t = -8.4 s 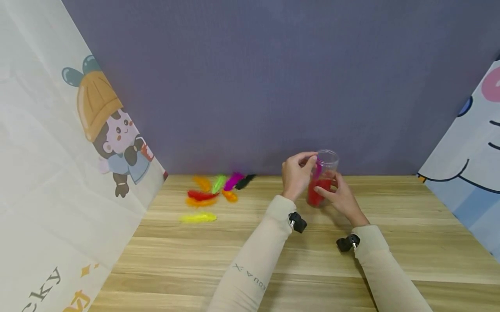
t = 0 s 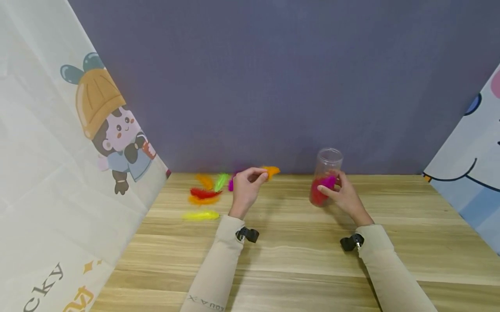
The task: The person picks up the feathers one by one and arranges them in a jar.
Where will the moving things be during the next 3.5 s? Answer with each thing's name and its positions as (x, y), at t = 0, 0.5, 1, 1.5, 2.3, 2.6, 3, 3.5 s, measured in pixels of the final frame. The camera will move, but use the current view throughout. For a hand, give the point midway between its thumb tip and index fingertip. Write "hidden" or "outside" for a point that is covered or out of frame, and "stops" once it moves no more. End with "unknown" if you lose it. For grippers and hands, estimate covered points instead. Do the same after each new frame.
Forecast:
small orange feather: (272, 172) (279, 169) (287, 164) (303, 160) (324, 152) (330, 155) (331, 157) (333, 159)
left hand: (271, 173) (277, 171) (286, 165) (303, 160) (325, 151) (330, 152) (332, 154) (334, 154)

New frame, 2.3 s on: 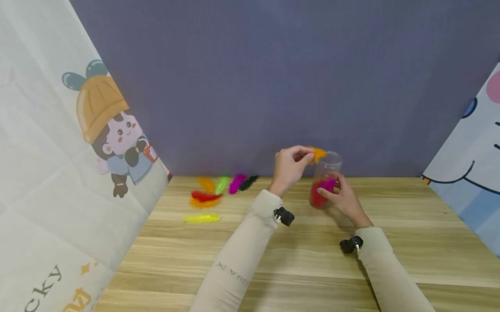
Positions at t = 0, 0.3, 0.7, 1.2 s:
small orange feather: (318, 154) (324, 157) (325, 159) (327, 161)

